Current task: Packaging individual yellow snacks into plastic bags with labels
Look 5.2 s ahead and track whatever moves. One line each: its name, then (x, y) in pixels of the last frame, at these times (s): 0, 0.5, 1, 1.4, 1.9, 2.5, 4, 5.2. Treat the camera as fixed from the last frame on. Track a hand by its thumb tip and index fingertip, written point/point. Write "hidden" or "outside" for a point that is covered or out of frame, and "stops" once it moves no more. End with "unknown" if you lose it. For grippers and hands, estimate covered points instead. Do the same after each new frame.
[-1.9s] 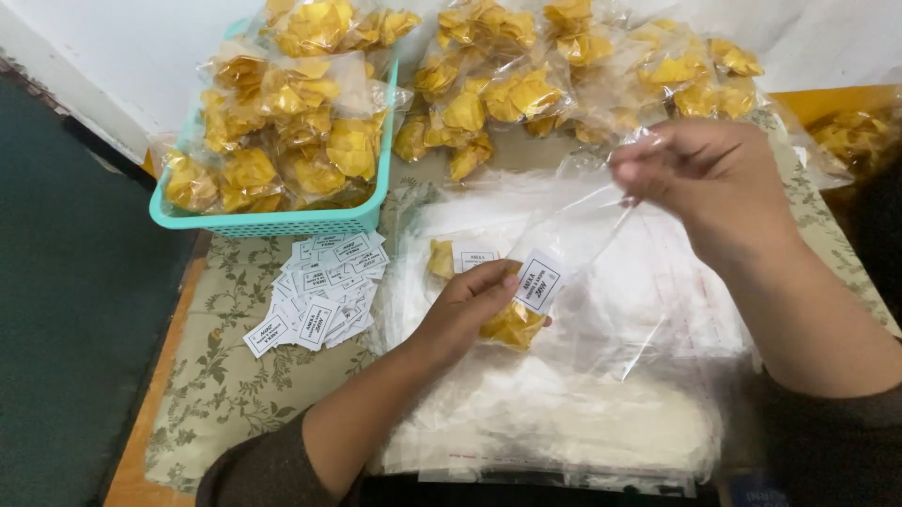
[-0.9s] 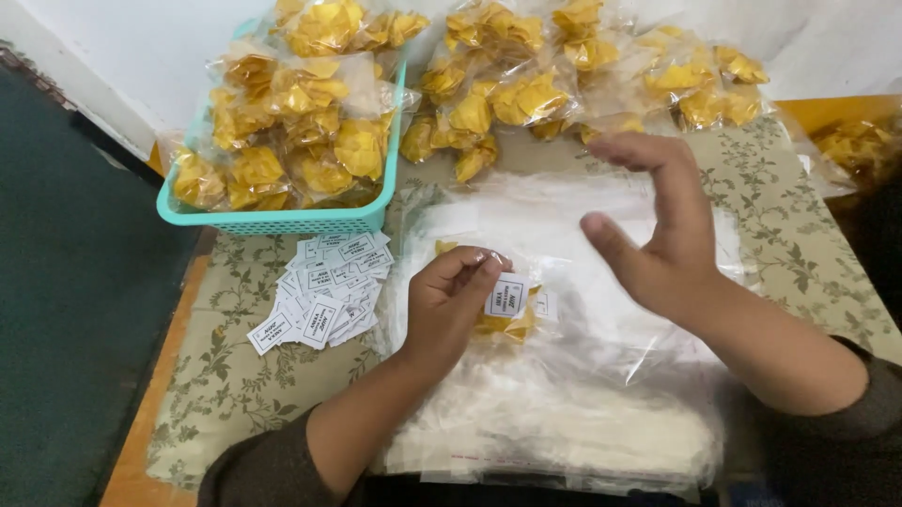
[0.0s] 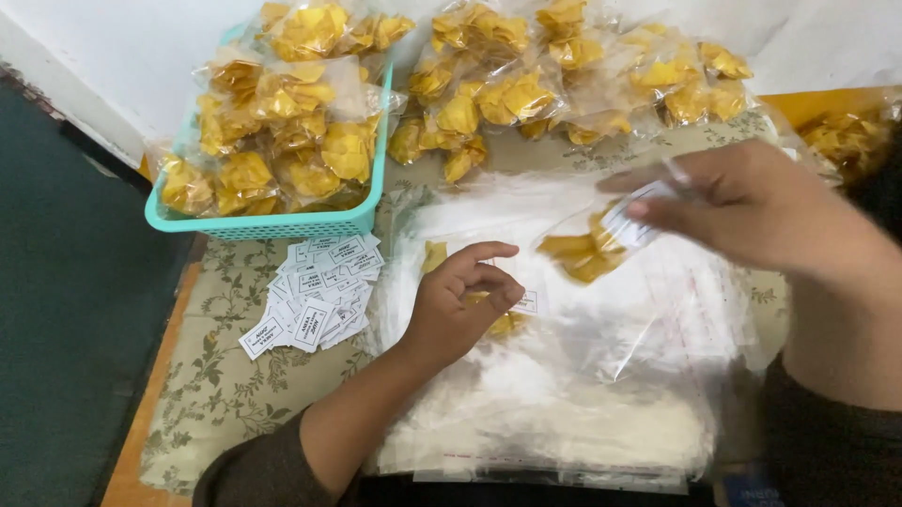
small clear bag of yellow chips: (599, 239) (727, 237) (616, 321) (579, 359) (569, 387) hidden hidden (482, 379)
small clear bag of yellow chips: (599, 123) (599, 123) (599, 123) (599, 123) (599, 123) (599, 123) (599, 123) (531, 300)
large clear plastic bag: (571, 293) (571, 293) (572, 305) (583, 308) (583, 316) (583, 319) (571, 313) (571, 313)
left hand: (522, 297)/(514, 257) (548, 336)/(545, 323) (555, 371)/(564, 302) (574, 412)/(586, 315) (582, 424)/(596, 320) (590, 435)/(607, 324) (555, 358)/(526, 279) (507, 361)/(518, 272)
right hand: (643, 217)/(615, 202) (755, 207)/(738, 216) (635, 278)/(609, 287) (606, 325)/(566, 331) (619, 345)/(591, 371) (571, 368)/(562, 379) (715, 114)/(697, 120) (581, 239)/(577, 231)

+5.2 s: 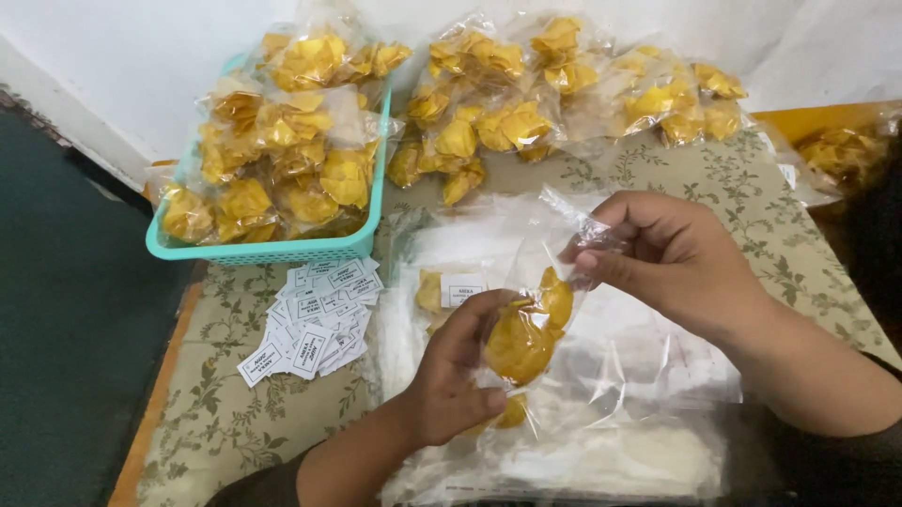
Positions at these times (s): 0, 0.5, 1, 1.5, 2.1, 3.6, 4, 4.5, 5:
small clear bag of yellow chips: (530, 327) (526, 344) (526, 340) (523, 310) (518, 316) (537, 322) (570, 432) (561, 477) (564, 467)
left hand: (507, 391)/(517, 298) (499, 354)/(501, 308) (495, 335)/(508, 318) (519, 334)/(519, 296) (515, 341)/(518, 302) (516, 357)/(512, 310) (538, 457)/(554, 392) (528, 500)/(555, 443) (534, 490)/(556, 436)
right hand: (580, 265)/(575, 257) (565, 296)/(520, 286) (606, 224)/(574, 183) (676, 164)/(675, 149) (717, 191)/(687, 166) (695, 205)/(680, 200) (507, 159)/(495, 171) (370, 288)/(360, 285) (381, 287)/(370, 288)

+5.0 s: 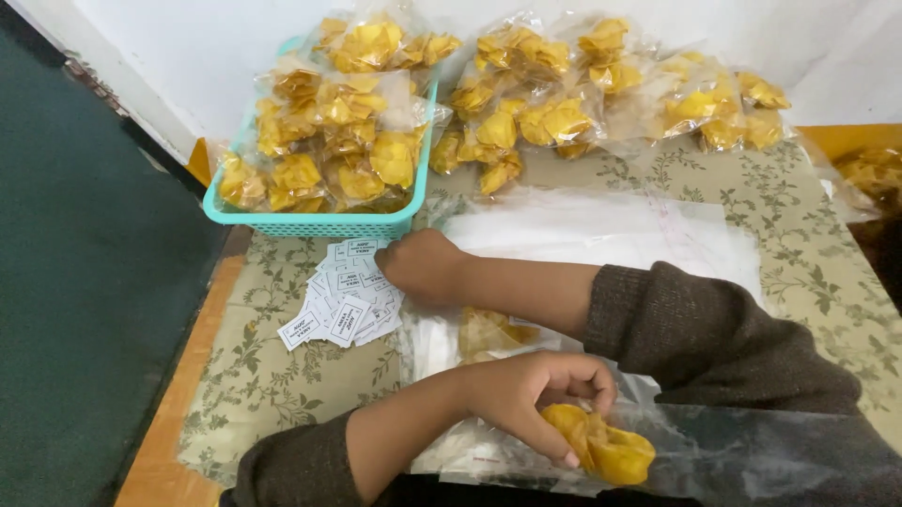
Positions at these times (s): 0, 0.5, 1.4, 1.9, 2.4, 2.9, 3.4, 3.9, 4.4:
small clear bag of yellow chips: (602, 444) (586, 394) (546, 294) (544, 288) (537, 272) (530, 267) (530, 272) stops
white printed paper label: hidden (551, 223) (792, 143) (675, 225) (633, 234) (601, 239) (594, 250) (570, 266) (565, 268)
left hand: (572, 462)/(594, 415) (557, 417)/(581, 367) (540, 319)/(531, 281) (540, 315)/(528, 277) (538, 294)/(530, 258) (527, 280)/(518, 248) (529, 282)/(519, 249) (535, 289)/(523, 254) (540, 293)/(526, 255)
right hand: (415, 271)/(405, 270) (558, 193)/(540, 202) (810, 124)/(854, 112) (726, 198)/(691, 201) (658, 231)/(626, 221) (617, 243)/(606, 230) (591, 257)/(588, 241) (586, 258)/(568, 246) (577, 259)/(579, 248)

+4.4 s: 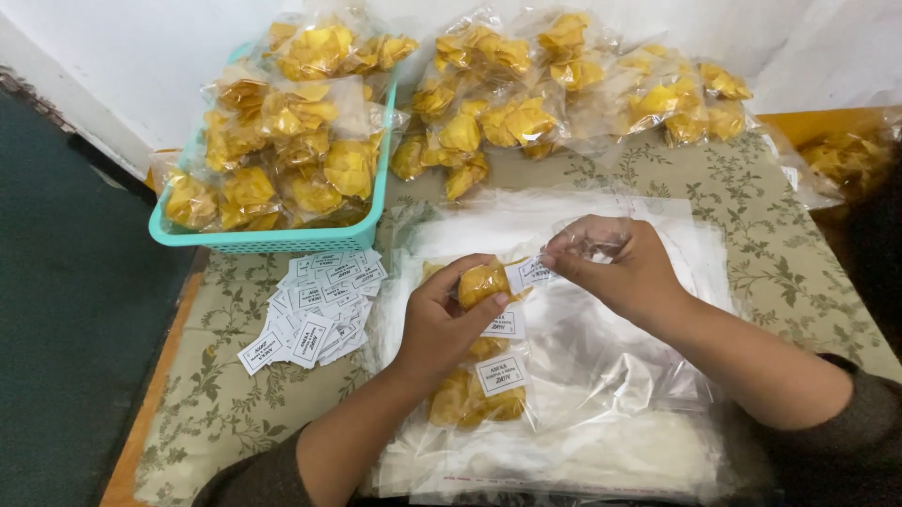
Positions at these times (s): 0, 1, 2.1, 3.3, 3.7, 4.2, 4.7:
small clear bag of yellow chips: (490, 282) (492, 283) (493, 288) (490, 288) (473, 265) (527, 301) (518, 329)
white printed paper label: (528, 273) (533, 275) (537, 280) (507, 282) (479, 260) (526, 311) (522, 342)
left hand: (504, 300)/(491, 261) (500, 297)/(495, 259) (513, 312)/(500, 261) (505, 303)/(480, 263) (486, 284)/(448, 260) (493, 305)/(463, 241) (492, 290)/(495, 300)
right hand: (540, 263)/(542, 252) (541, 264)/(540, 252) (541, 268)/(549, 259) (541, 271)/(546, 263) (656, 152)/(670, 142) (560, 265)/(556, 268) (588, 243)/(589, 219)

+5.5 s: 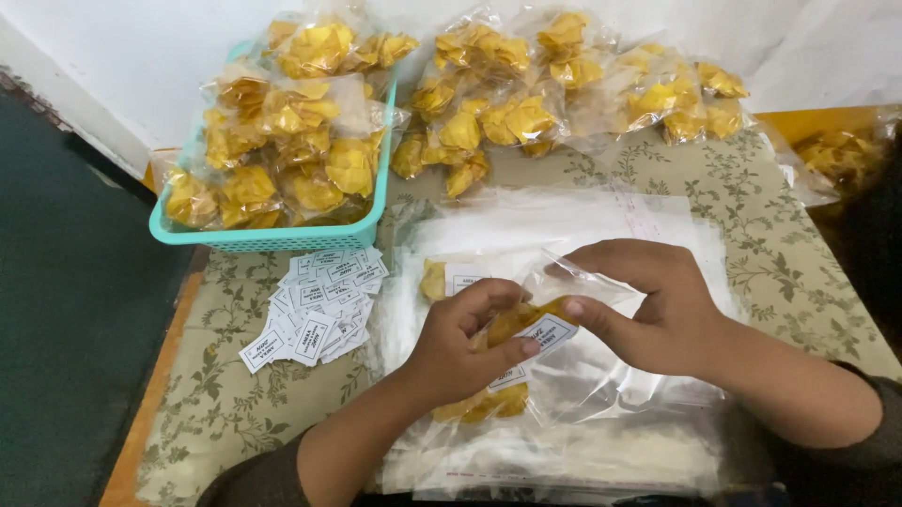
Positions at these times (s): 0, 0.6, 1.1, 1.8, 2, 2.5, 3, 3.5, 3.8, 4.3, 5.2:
small clear bag of yellow chips: (533, 325) (533, 311) (775, 238) (634, 340) (615, 289) (552, 289) (548, 284) (549, 282) (558, 283) stops
small clear bag of yellow chips: (722, 117) (722, 117) (722, 117) (722, 117) (722, 117) (722, 117) (722, 117) (722, 117) (722, 117) (719, 111) (770, 105)
white printed paper label: (544, 335) (539, 323) (781, 244) (635, 333) (617, 283) (552, 286) (553, 275) (550, 275) (560, 274) stops
left hand: (534, 352)/(525, 295) (517, 323)/(507, 290) (521, 325)/(514, 285) (507, 312)/(484, 265) (508, 313)/(485, 267) (546, 388)/(543, 300) (545, 405)/(552, 321) (547, 402)/(552, 316) (539, 394)/(545, 319) (542, 395)/(544, 321) (547, 385)/(549, 313)
right hand: (567, 293)/(549, 272) (554, 299)/(532, 257) (736, 237)/(724, 228) (651, 313)/(624, 310) (640, 284)/(609, 288) (578, 279)/(570, 278) (584, 275)/(581, 245) (601, 271)/(590, 241) (691, 188)/(683, 200) (722, 127)/(734, 140) (863, 51)/(863, 58)

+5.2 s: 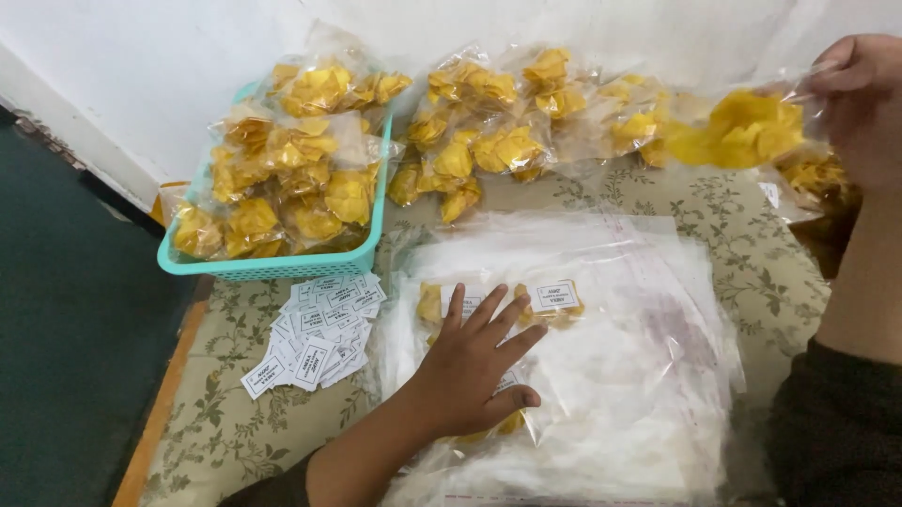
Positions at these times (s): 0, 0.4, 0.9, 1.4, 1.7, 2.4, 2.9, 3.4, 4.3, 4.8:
small clear bag of yellow chips: (740, 130) (461, 297) (478, 307) (515, 333) (504, 335) (501, 422) (502, 405) (477, 324) (489, 308) (486, 312)
white printed paper label: hidden hidden hidden hidden hidden hidden hidden (637, 197) (636, 211) (543, 305)
left hand: (543, 401)/(543, 331) (444, 326)/(482, 294) (487, 361)/(488, 302) (526, 360)/(520, 334) (509, 359)/(512, 318) (510, 481)/(505, 412) (528, 450)/(505, 397) (502, 348)/(454, 316) (505, 333)/(463, 297) (487, 326)/(481, 308)
right hand: (823, 79)/(823, 85) (510, 392)/(499, 377) (516, 370)/(495, 359) (667, 202)/(655, 220) (724, 154)/(701, 172) (365, 305)/(376, 295) (391, 298)/(394, 301) (642, 192)/(622, 173) (669, 195)/(658, 169) (640, 296)/(576, 296)

